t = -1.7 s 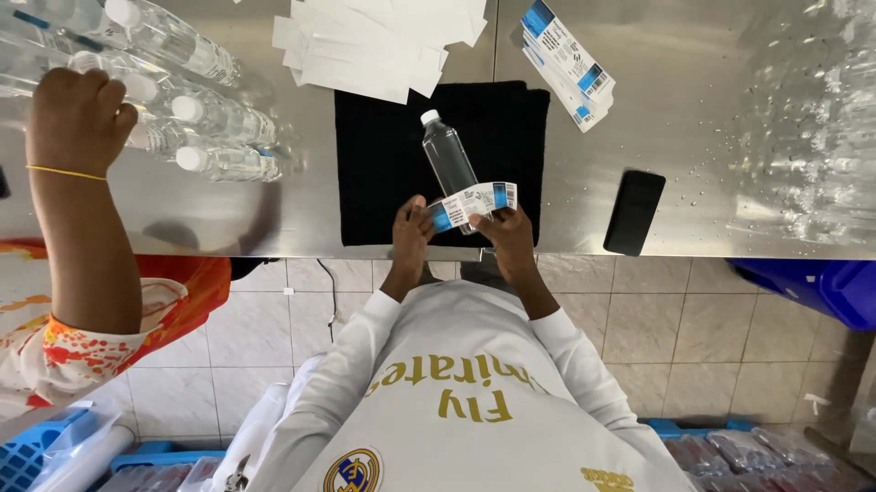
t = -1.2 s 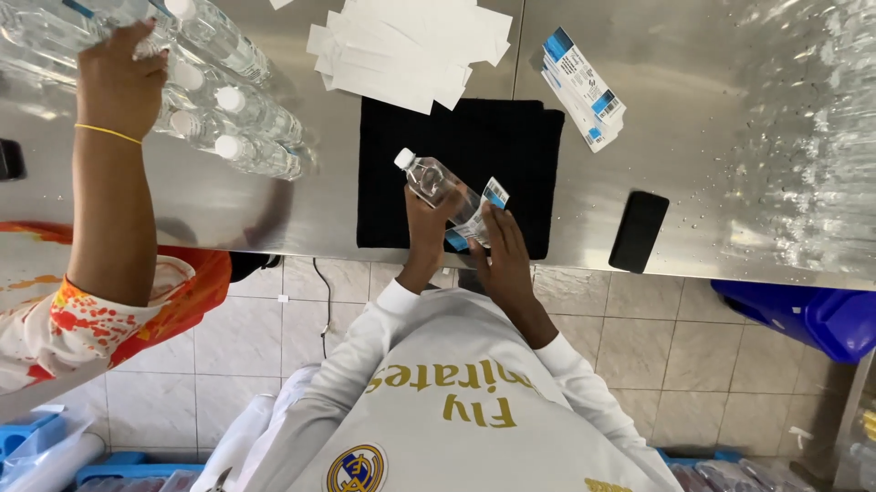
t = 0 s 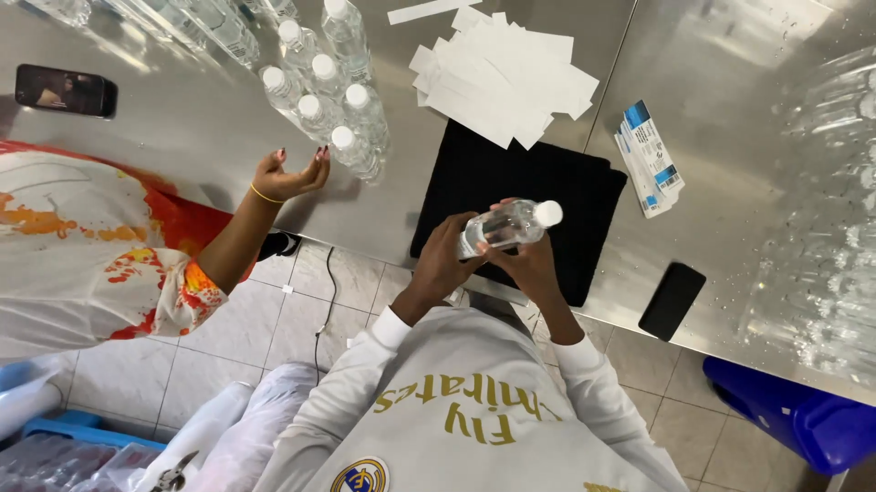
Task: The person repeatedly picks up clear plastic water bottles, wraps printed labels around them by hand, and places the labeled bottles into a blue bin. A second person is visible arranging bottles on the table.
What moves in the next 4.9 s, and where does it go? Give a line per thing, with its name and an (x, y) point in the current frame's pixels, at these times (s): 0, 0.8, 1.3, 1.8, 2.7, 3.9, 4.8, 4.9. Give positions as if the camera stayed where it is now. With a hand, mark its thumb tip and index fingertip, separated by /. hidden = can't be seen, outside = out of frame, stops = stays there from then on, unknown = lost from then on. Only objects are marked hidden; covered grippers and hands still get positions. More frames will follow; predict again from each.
clear water bottle with white cap: (504, 225) (376, 55) hidden hidden (394, 70) stops
clear water bottle with white cap: hidden hidden hidden hidden (563, 240) (514, 223) stops
blue and white printed label: (653, 148) (653, 148) (653, 148) (653, 148) (595, 113) (543, 227) (497, 225) (510, 243)
left hand: (489, 257)/(476, 213) (438, 248)/(429, 231) (504, 240)/(498, 230) (577, 213)/(571, 206) (550, 105)/(551, 103) (531, 216)/(531, 207) (494, 183)/(489, 161) (519, 203)/(516, 176)
right hand: (477, 246)/(504, 203) (373, 96)/(377, 47) (821, 125)/(861, 118) unknown

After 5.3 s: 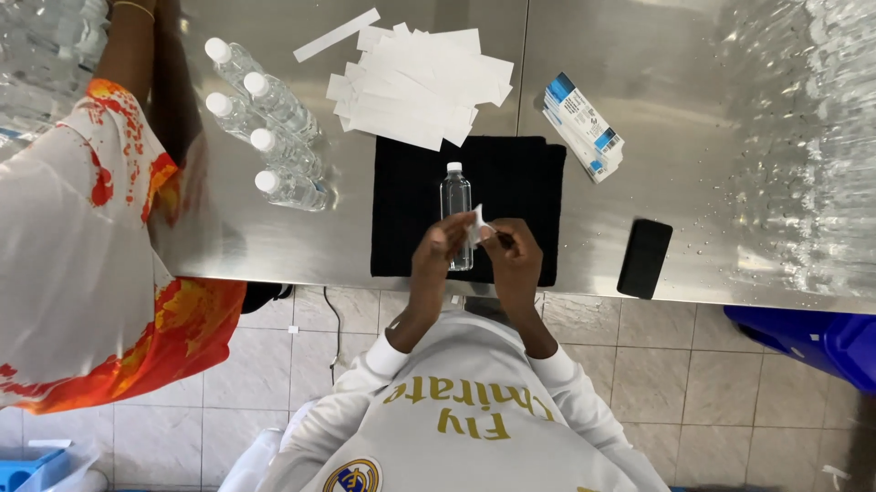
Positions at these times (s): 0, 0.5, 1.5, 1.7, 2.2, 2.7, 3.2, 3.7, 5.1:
clear water bottle with white cap: (456, 216) (456, 216) (456, 216) (456, 216) (457, 215) (458, 214) (447, 216) (442, 233) (373, 198)
blue and white printed label: (476, 230) (511, 209) (455, 227) (460, 242) (458, 250) (459, 250) (469, 249) (469, 266) (364, 218)
left hand: (434, 229)/(460, 215) (458, 161)/(475, 162) (432, 244)/(432, 236) (438, 248)/(436, 248) (441, 253)/(432, 249) (447, 252)/(439, 248) (425, 242)/(419, 244) (459, 228)/(428, 212) (401, 243)/(370, 219)
right hand: (484, 229)/(489, 224) (534, 201)/(530, 197) (475, 253)/(470, 249) (473, 243)/(471, 255) (472, 250)/(496, 237) (470, 246)/(478, 252) (469, 261)/(493, 240) (453, 266)/(477, 229) (375, 229)/(368, 173)

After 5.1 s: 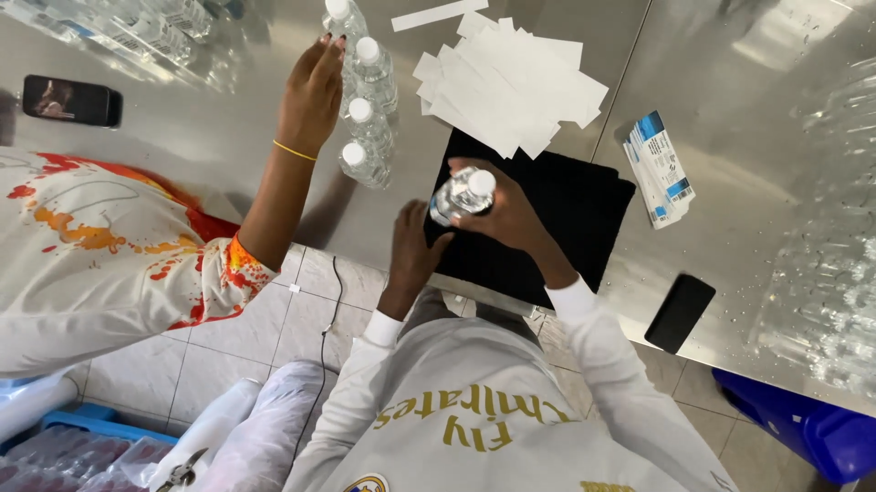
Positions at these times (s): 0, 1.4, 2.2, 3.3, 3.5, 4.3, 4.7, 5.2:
clear water bottle with white cap: (463, 195) (393, 99) stops
clear water bottle with white cap: hidden hidden (600, 262) (546, 229) stops
blue and white printed label: (441, 210) (425, 100) hidden hidden hidden hidden hidden hidden
blue and white printed label: (662, 159) (664, 153) (635, 129) (562, 190) (542, 222) (543, 244) (551, 250) (552, 279)
blue and white printed label: hidden hidden (647, 154) (587, 135) stops
left hand: (452, 237)/(428, 205) (634, 117)/(618, 109) (594, 84)/(594, 83) (534, 157)/(539, 154) (507, 184)/(503, 163) (522, 203)/(531, 202) (535, 231)/(538, 222) (551, 243)/(553, 235)

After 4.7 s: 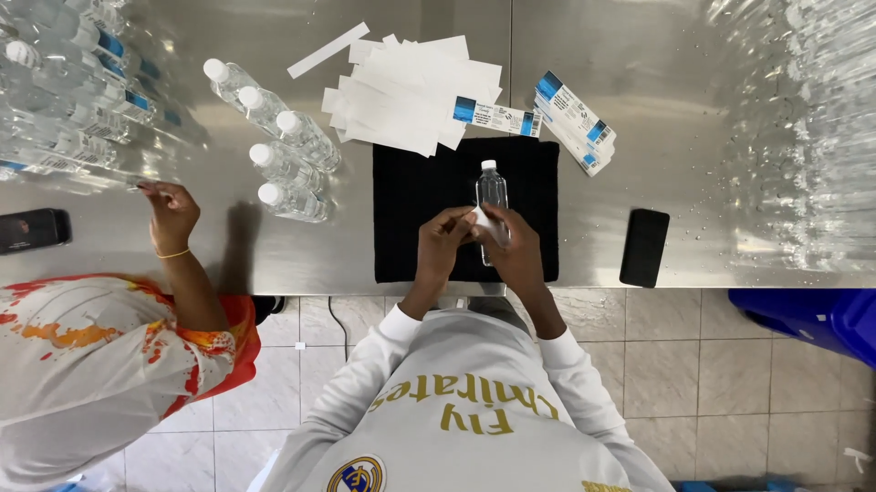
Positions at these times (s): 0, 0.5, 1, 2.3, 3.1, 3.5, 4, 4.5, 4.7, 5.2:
blue and white printed label: (489, 227) (498, 254) (487, 245) (481, 217) (559, 167) (494, 193) (490, 219) (491, 237) (495, 244) (493, 245)
left hand: (473, 215)/(475, 206) (489, 222)/(490, 214) (470, 213)/(472, 208) (478, 224)/(487, 207) (365, 111)/(345, 110) (474, 226)/(472, 198) (477, 223)/(477, 204) (478, 237)/(473, 239) (481, 252)/(473, 249) (483, 258)/(468, 248)
right hand: (472, 229)/(485, 207) (515, 217)/(505, 218) (524, 219)/(517, 218) (507, 214)/(502, 211) (591, 180)/(588, 176) (473, 224)/(474, 201) (527, 219)/(527, 209) (517, 246)/(517, 243) (523, 245)/(525, 244) (518, 243)/(523, 248)

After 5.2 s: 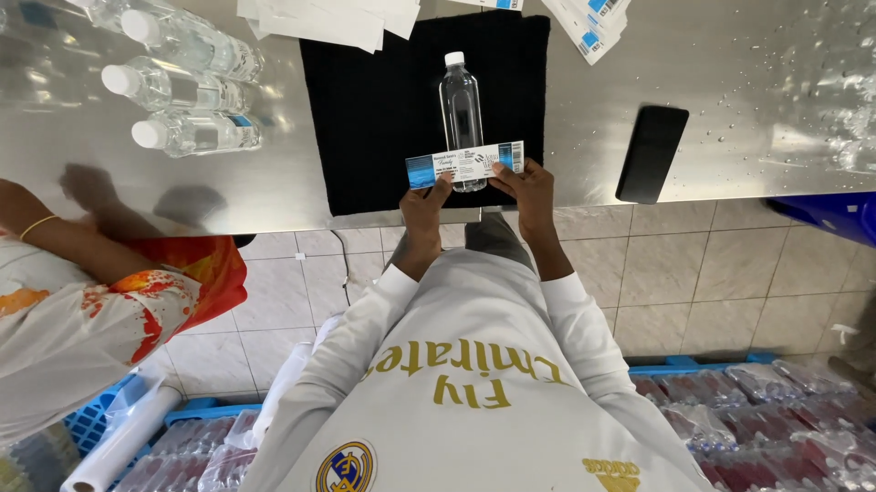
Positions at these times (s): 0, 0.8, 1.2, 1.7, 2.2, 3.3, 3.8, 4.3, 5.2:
clear water bottle with white cap: (463, 122) (461, 122) (419, 147) (425, 158) (481, 142) (217, 103) stops
clear water bottle with white cap: hidden hidden hidden hidden hidden hidden hidden outside (434, 133)
blue and white printed label: (465, 164) (464, 160) (458, 182) (451, 199) (417, 144) hidden hidden (259, 74) hidden
left hand: (455, 178)/(439, 165) (456, 167)/(451, 181) (426, 134)/(391, 107) (443, 133)/(403, 112) (453, 183)/(435, 139) (348, 176)/(324, 168) (395, 174)/(384, 164) (438, 118)/(432, 105) (378, 26)/(382, 16)
right hand: (491, 162)/(499, 167) (465, 173)/(504, 155) (462, 205)/(508, 147) (449, 190)/(466, 137) (462, 141)/(500, 106) (237, 136)/(217, 64) outside outside (430, 128)/(463, 88)

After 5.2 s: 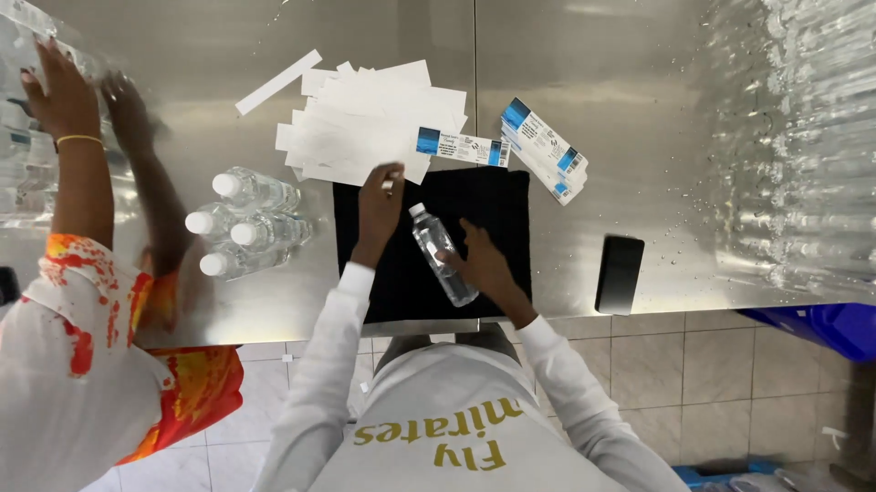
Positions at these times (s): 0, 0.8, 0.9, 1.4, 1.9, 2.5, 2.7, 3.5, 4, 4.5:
blue and white printed label: (463, 148) (495, 213) (486, 225) (471, 256) (480, 284) (455, 281) (463, 268) (480, 283) (488, 261) (550, 232)
white label backing strip: hidden hidden hidden hidden hidden hidden hidden hidden (470, 238) (380, 126)
left hand: (402, 176)/(404, 169) (454, 204)/(455, 196) (446, 215)/(454, 221) (460, 264)/(461, 249) (455, 275)/(458, 267) (453, 269)/(455, 244) (400, 275)/(420, 257) (467, 254)/(492, 238) (460, 209)/(483, 207) (385, 155)/(344, 151)
right hand: (441, 252)/(467, 221) (470, 225)/(466, 213) (475, 234)/(476, 221) (464, 276)/(476, 250) (499, 282)/(500, 270) (476, 279)/(478, 267) (491, 269)/(487, 262) (488, 262)/(480, 258) (511, 239)/(506, 233) (568, 245)/(562, 236)

